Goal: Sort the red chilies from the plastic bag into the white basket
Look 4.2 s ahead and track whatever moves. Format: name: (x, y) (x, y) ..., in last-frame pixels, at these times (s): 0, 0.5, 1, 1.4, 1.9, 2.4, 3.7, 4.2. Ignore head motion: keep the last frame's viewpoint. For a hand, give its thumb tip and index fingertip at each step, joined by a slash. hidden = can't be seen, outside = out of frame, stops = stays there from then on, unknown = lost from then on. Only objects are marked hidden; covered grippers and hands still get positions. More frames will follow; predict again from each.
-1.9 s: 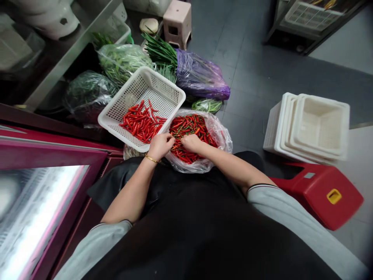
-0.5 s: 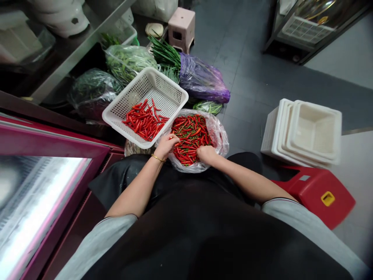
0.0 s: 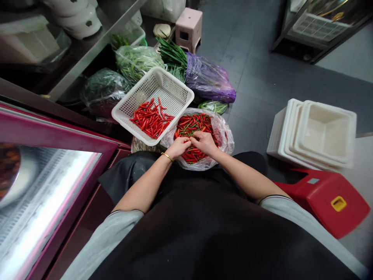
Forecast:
handful of red chilies: (185, 142) (175, 135) (176, 133) (185, 135) (169, 131) (186, 135) (183, 129) (168, 133)
left hand: (193, 143)/(190, 146) (184, 134)/(184, 136) (187, 135)/(181, 137) (198, 140)/(189, 141) (177, 135)/(176, 134) (197, 138)/(190, 140) (194, 130)/(190, 130) (171, 124)/(171, 128)
right hand: (191, 137)/(193, 142) (191, 141)/(192, 142) (197, 141)/(201, 139) (193, 132)/(195, 134) (193, 132)/(195, 133) (199, 128)/(201, 129) (186, 135)/(191, 143) (189, 144)/(189, 145)

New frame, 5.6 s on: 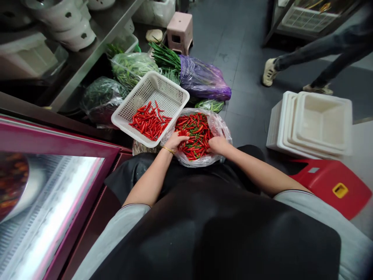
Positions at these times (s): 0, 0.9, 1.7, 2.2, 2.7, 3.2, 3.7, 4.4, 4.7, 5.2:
handful of red chilies: (182, 136) (177, 137) (180, 132) (178, 133) (150, 114) hidden hidden hidden hidden hidden
left hand: (191, 138)/(188, 137) (186, 136)/(183, 135) (190, 131)/(185, 129) (190, 134)/(186, 133) (173, 113)/(169, 109) (189, 138)/(187, 143) (197, 140)/(195, 142) (200, 145)/(194, 145) (193, 132)/(188, 137) (192, 136)/(191, 144)
right hand: (206, 145)/(207, 146) (189, 138)/(191, 137) (192, 132)/(194, 132) (185, 131)/(190, 134) (200, 140)/(200, 138) (199, 140)/(200, 141) (196, 139)/(197, 143) (194, 147)/(197, 150) (187, 150)/(191, 152) (191, 135)/(197, 142)

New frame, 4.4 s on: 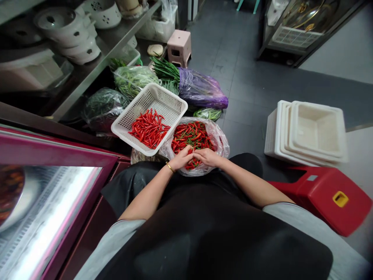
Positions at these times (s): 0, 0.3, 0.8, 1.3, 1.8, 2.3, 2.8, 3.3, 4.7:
handful of red chilies: (189, 153) (184, 147) (185, 152) (190, 160) (193, 161) (192, 167) (191, 161) (186, 144) (169, 149)
left hand: (198, 154)/(192, 154) (191, 141)/(186, 146) (190, 145)/(190, 153) (197, 164)/(193, 158) (195, 163)/(196, 164) (196, 172)/(195, 171) (194, 163)/(194, 165) (194, 138)/(191, 141) (172, 141)/(174, 144)
right hand: (193, 155)/(195, 158) (186, 159)/(190, 160) (190, 144)/(196, 151) (202, 151)/(204, 133) (203, 134)/(205, 124) (185, 154)/(181, 142) (203, 146)/(203, 145) (196, 146)/(197, 145) (201, 146)/(200, 142)

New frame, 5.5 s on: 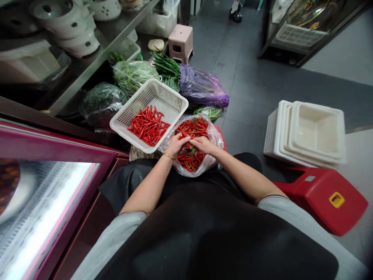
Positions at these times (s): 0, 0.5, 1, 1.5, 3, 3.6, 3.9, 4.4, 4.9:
handful of red chilies: (182, 138) (182, 157) (184, 157) (181, 156) (185, 148) (191, 149) (192, 149) (186, 146) (185, 149)
left hand: (190, 135)/(186, 138) (192, 155)/(186, 157) (188, 148)/(187, 154) (189, 147)/(187, 150) (195, 152)/(193, 150) (197, 153)/(196, 152) (201, 152)/(197, 152) (195, 152)/(193, 148) (192, 154)/(188, 154)
right hand: (189, 140)/(192, 147) (188, 163)/(193, 167) (185, 165)/(185, 169) (194, 144)/(196, 146) (209, 143)/(211, 147) (204, 147)/(209, 150) (198, 138)/(197, 144) (199, 139)/(201, 142) (190, 142)/(195, 146)

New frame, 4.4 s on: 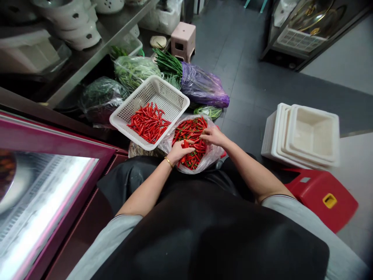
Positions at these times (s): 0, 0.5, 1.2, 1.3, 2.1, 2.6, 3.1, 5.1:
handful of red chilies: (186, 145) (185, 148) (190, 145) (191, 142) (183, 142) (182, 142) (178, 142) (155, 115)
left hand: (195, 151)/(193, 147) (191, 153)/(188, 153) (190, 147)/(190, 143) (192, 145)/(193, 141) (184, 142)/(184, 141) (185, 144)/(186, 141) (184, 145)/(181, 145) (165, 120)/(157, 113)
right hand: (199, 138)/(201, 141) (190, 141)/(195, 146) (199, 136)/(199, 138) (200, 137)/(199, 137) (198, 141)/(199, 142) (189, 143)/(191, 145) (189, 148)/(193, 150) (213, 154)/(213, 153)

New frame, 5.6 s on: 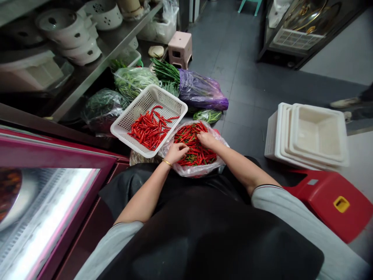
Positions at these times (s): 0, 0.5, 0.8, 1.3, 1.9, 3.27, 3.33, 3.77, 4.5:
right hand: (197, 139)/(197, 142) (207, 147)/(205, 148) (201, 150)/(202, 151) (191, 152)/(195, 154) (198, 136)/(202, 144) (200, 146)/(199, 147) (201, 146)/(200, 147) (196, 141)/(196, 142) (191, 151)/(194, 149)

